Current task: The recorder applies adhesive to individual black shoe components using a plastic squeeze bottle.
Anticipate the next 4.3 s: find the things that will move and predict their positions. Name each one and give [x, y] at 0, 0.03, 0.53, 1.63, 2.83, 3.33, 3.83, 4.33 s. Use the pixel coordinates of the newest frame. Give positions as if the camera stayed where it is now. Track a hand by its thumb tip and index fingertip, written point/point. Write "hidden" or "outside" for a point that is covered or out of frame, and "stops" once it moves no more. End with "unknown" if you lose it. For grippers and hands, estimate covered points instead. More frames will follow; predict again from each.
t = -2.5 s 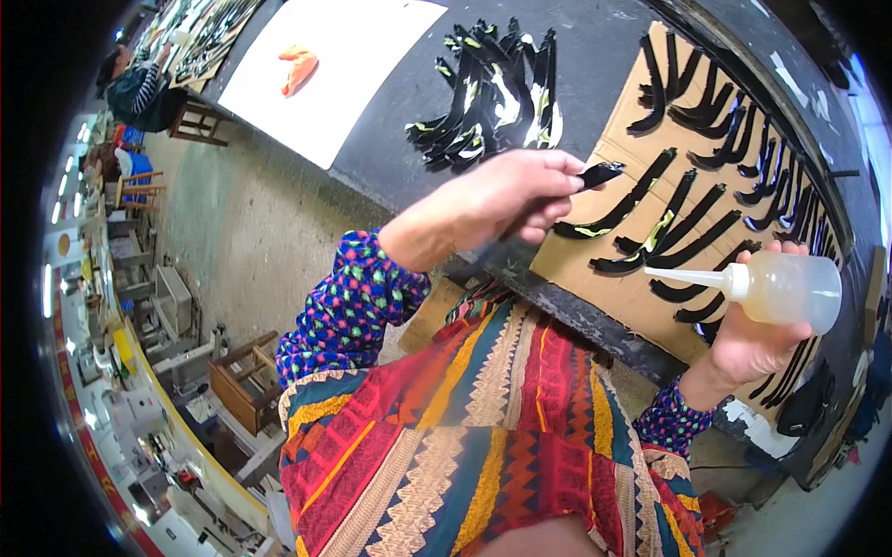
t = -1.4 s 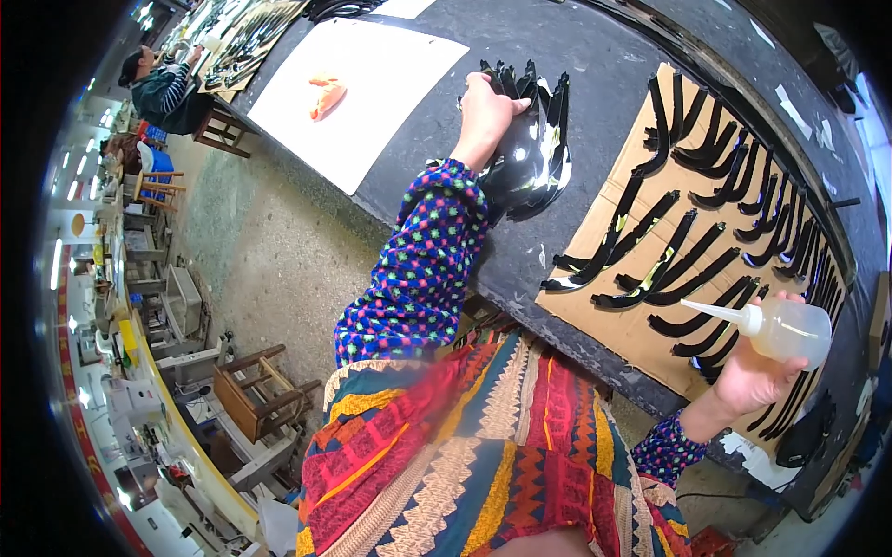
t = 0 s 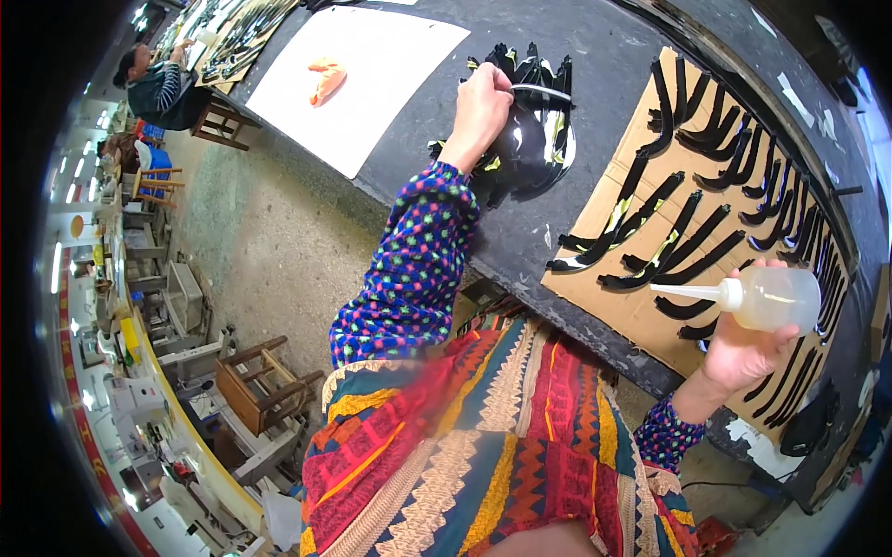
plastic squeeze glue bottle: [771, 298] [771, 298] [708, 243] [615, 177] [757, 227] [756, 229] [757, 226] [749, 222]
curved black shoe strip: hidden hidden [479, 128] [442, 206] [482, 252] [484, 252] [489, 253] [490, 259]
curved black shoe strip with grey underside: [538, 89] [534, 86] [479, 165] stops
left hand: [505, 93]/[500, 81] [502, 94]/[501, 81] [490, 154]/[495, 134] [454, 185]/[475, 183] [523, 249]/[535, 264] [528, 248]/[536, 263] [536, 252]/[543, 264] [538, 261]/[545, 273]
right hand: [797, 333]/[788, 270] [796, 331]/[788, 269] [754, 274]/[724, 197] [667, 178]/[615, 132] [783, 289]/[782, 162] [786, 288]/[777, 160] [796, 287]/[781, 167] [779, 281]/[766, 163]

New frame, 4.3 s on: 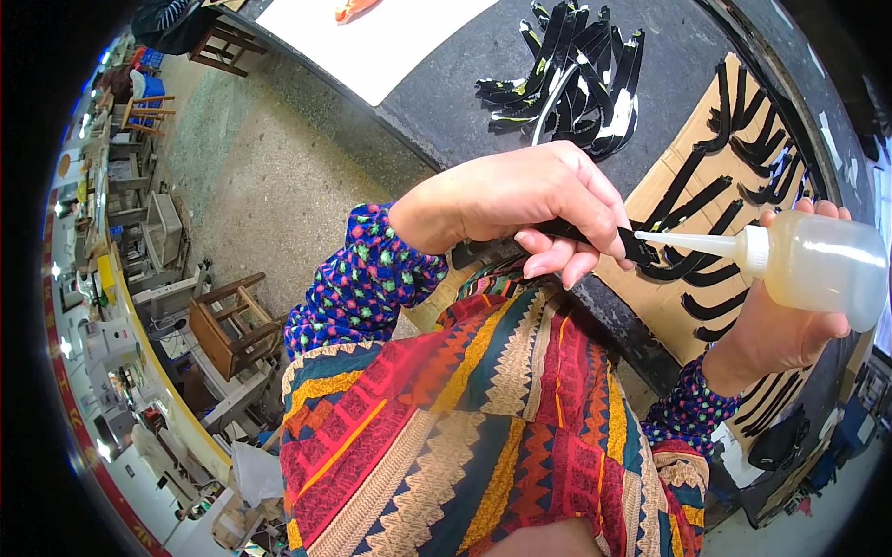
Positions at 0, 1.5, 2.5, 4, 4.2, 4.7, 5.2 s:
plastic squeeze glue bottle: [818, 263] [811, 270] [812, 272] [807, 275] [807, 277] [803, 284] [804, 288]
right hand: [841, 333]/[836, 211] [835, 338]/[831, 222] [834, 341]/[829, 220] [832, 339]/[823, 222] [830, 340]/[822, 226] [827, 346]/[818, 233] [825, 347]/[820, 240]

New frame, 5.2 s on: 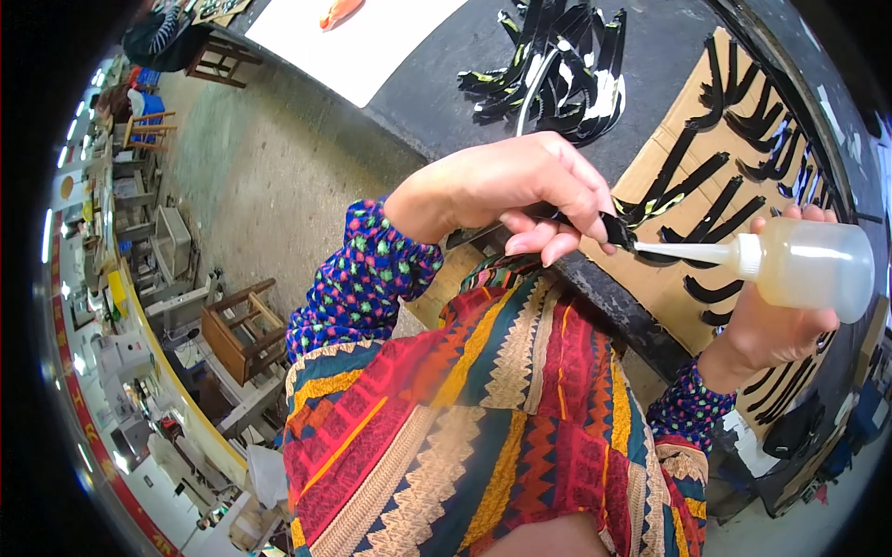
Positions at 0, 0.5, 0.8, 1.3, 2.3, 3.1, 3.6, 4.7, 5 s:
plastic squeeze glue bottle: [808, 265] [811, 356] [806, 363] [811, 325] [831, 273] [827, 278] [830, 286] [825, 277] [824, 275]
curved black shoe strip: [545, 212] [643, 250] [698, 218] [666, 218] stops
curved black shoe strip with grey underside: [525, 109] [525, 109] [525, 109] [517, 142] [566, 213] [564, 218] [564, 220] [567, 229] [566, 228]
left hand: [596, 228]/[603, 241] [679, 206]/[687, 214] [704, 204]/[707, 180] [547, 75]/[524, 58] [621, 215]/[619, 213] [632, 226]/[632, 223] [628, 227]/[628, 224] [627, 244]/[635, 240] [628, 241]/[632, 237]
right hand: [834, 328]/[824, 213] [819, 393]/[830, 336] [813, 403]/[826, 349] [824, 366]/[829, 306] [851, 345]/[852, 222] [845, 351]/[850, 227] [845, 359]/[852, 233] unknown

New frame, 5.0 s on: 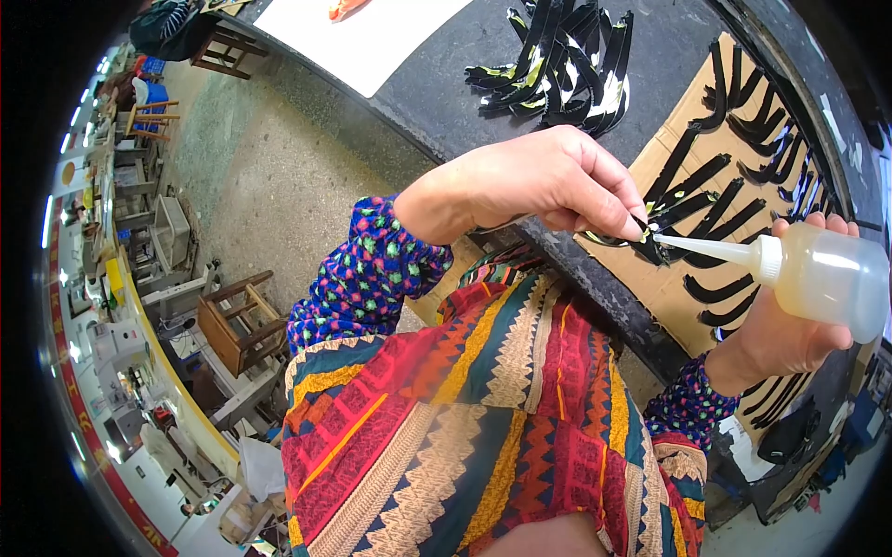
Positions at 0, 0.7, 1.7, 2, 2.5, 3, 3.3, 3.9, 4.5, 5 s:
plastic squeeze glue bottle: [825, 274] [823, 275] [819, 285] [816, 288] [822, 285] [818, 271] [818, 270] [814, 278] [810, 285] [808, 285]
right hand: [846, 345]/[847, 221] [840, 345]/[840, 222] [840, 353]/[838, 231] [833, 353]/[833, 238] [839, 351]/[839, 234] [838, 338]/[833, 220] [837, 336]/[830, 218] [836, 342]/[829, 225] [830, 345]/[825, 235] [826, 345]/[823, 235]

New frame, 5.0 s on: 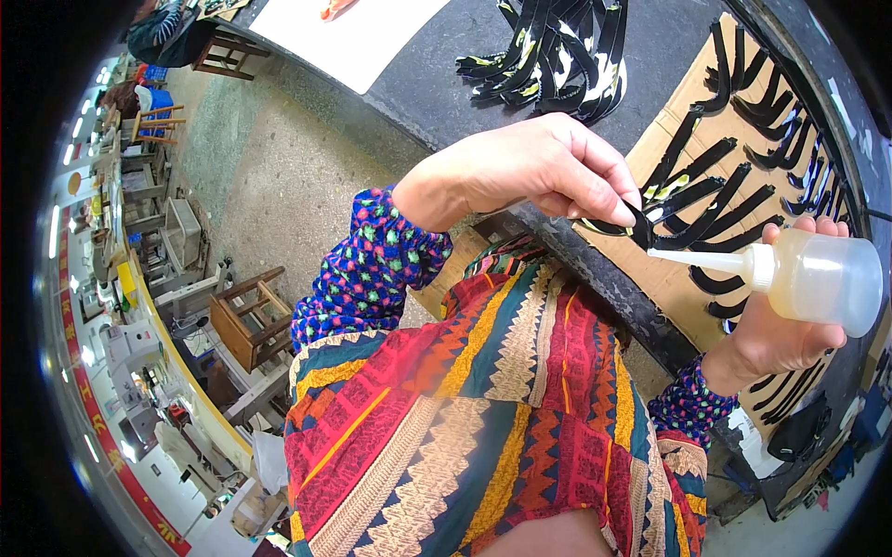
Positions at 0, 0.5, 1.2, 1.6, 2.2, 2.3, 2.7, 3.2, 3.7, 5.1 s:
plastic squeeze glue bottle: [818, 278] [820, 279] [824, 340] [811, 394] [818, 359] [821, 343] [828, 318] [822, 300] [831, 293] [852, 299]
curved black shoe strip with grey underside: [569, 206] [567, 203] [575, 211] [725, 278] [705, 274] stops
curved black shoe strip: hidden hidden hidden hidden hidden hidden hidden [517, 11] [579, 44] [573, 189]
left hand: [623, 220]/[629, 215] [622, 211]/[631, 206] [647, 179]/[646, 182] [746, 277]/[741, 266] [597, 50]/[577, 32] [570, 33]/[541, 19] [532, 3]/outside [535, 5]/outside [590, 46]/[596, 54] [632, 213]/[639, 203]
right hand: [836, 345]/[834, 224] [841, 344]/[835, 222] [832, 387]/[843, 308] [810, 434]/[829, 378] [823, 401]/[838, 345] [828, 387]/[840, 327] [840, 369]/[847, 296] [838, 351]/[840, 269] [845, 345]/[849, 260] [860, 390]/[878, 234]

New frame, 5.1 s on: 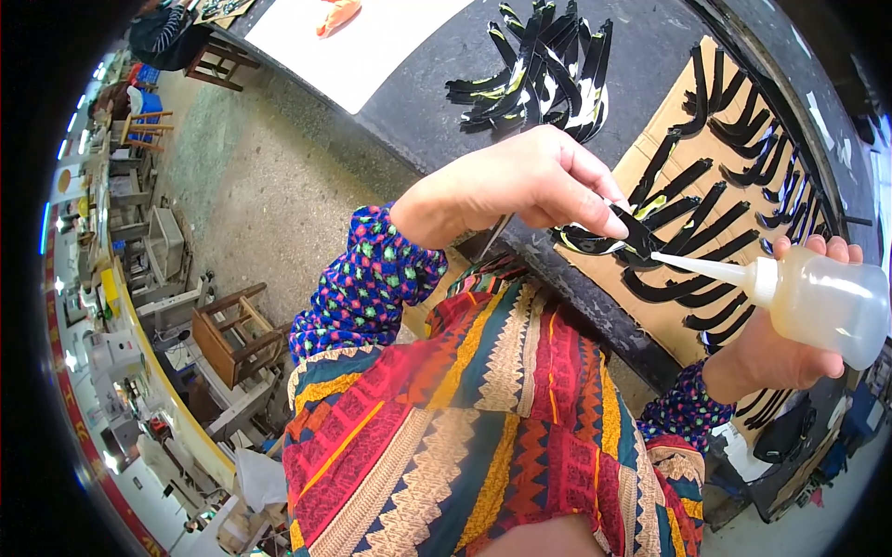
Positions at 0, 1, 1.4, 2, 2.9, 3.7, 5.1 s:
plastic squeeze glue bottle: [822, 299] [818, 281] [816, 279] [813, 281] [808, 285] [810, 286] [802, 287]
right hand: [835, 378]/[848, 239] [840, 358]/[845, 228] [839, 354]/[841, 225] [836, 354]/[837, 227] [827, 354]/[830, 232] [830, 356]/[832, 239] [824, 351]/[825, 237]

